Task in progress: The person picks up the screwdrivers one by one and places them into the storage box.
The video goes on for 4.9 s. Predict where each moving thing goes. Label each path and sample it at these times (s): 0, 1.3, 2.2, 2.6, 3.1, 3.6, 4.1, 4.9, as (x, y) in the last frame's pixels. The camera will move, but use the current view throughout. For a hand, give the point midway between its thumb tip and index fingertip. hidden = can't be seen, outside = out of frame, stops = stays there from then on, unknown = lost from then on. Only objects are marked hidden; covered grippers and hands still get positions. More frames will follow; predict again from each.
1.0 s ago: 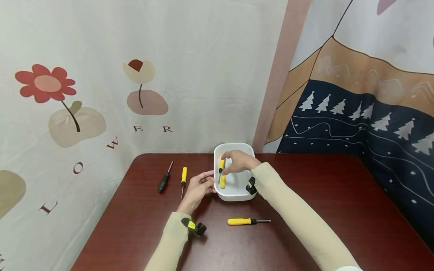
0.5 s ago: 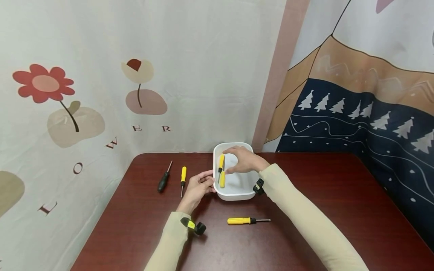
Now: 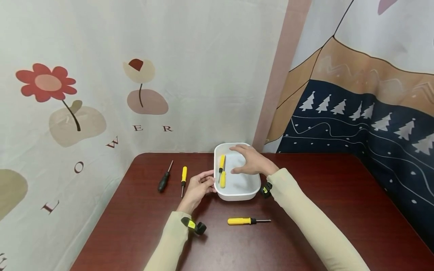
yellow-handled screwdriver: hidden (273, 178) (273, 178) (271, 170) (271, 170) (271, 170) (271, 169) (270, 166)
right hand: (225, 160) (253, 151) (264, 161) (263, 166) (262, 169) (264, 171) (264, 170) (262, 164)

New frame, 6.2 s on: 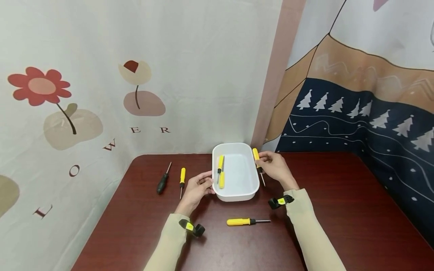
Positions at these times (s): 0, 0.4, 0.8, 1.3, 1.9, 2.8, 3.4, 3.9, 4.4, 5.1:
yellow-handled screwdriver: (258, 163) (257, 162) (254, 161) (249, 162) (244, 160) (239, 162) (233, 162) (232, 164) (230, 166) (227, 168)
right hand: (251, 159) (250, 159) (247, 158) (242, 158) (238, 155) (232, 157) (227, 160) (226, 163) (223, 165) (222, 165)

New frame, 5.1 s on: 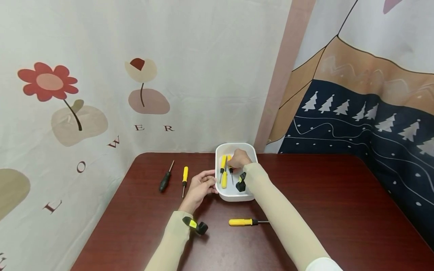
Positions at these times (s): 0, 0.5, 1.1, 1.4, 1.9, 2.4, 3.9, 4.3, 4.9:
right hand: (225, 164) (223, 164) (223, 165) (223, 165) (224, 167) (222, 161) (226, 162) (228, 165) (234, 168)

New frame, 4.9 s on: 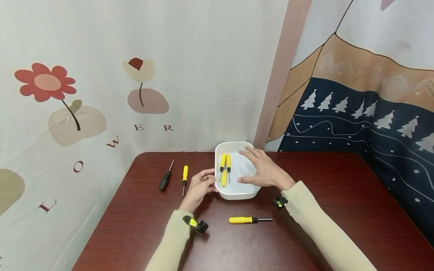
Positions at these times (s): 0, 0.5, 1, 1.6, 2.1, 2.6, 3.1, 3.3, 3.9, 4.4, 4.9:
right hand: (233, 167) (240, 169) (246, 176) (246, 190) (241, 202) (234, 218) (234, 218) (234, 220) stops

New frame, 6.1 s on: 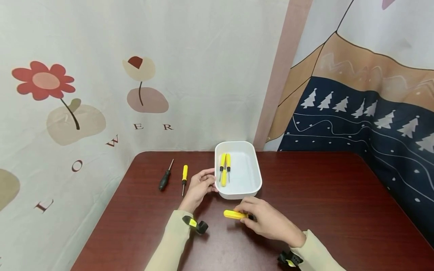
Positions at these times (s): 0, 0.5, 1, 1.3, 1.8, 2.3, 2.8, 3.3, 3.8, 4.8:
yellow-handled screwdriver: (245, 217) (246, 213) (245, 207) (247, 201) (245, 188) (244, 175) (242, 167) (239, 163) stops
right hand: (231, 218) (232, 213) (234, 207) (235, 201) (235, 186) (235, 173) (233, 163) (230, 158) stops

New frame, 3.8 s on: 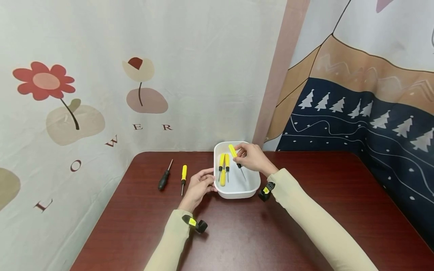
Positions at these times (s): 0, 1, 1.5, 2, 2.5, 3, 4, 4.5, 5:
yellow-handled screwdriver: (237, 161) (236, 163) (235, 165) (234, 167) stops
right hand: (228, 155) (227, 157) (227, 160) (227, 165) (227, 164) (226, 164) (226, 164) (224, 158) (221, 160)

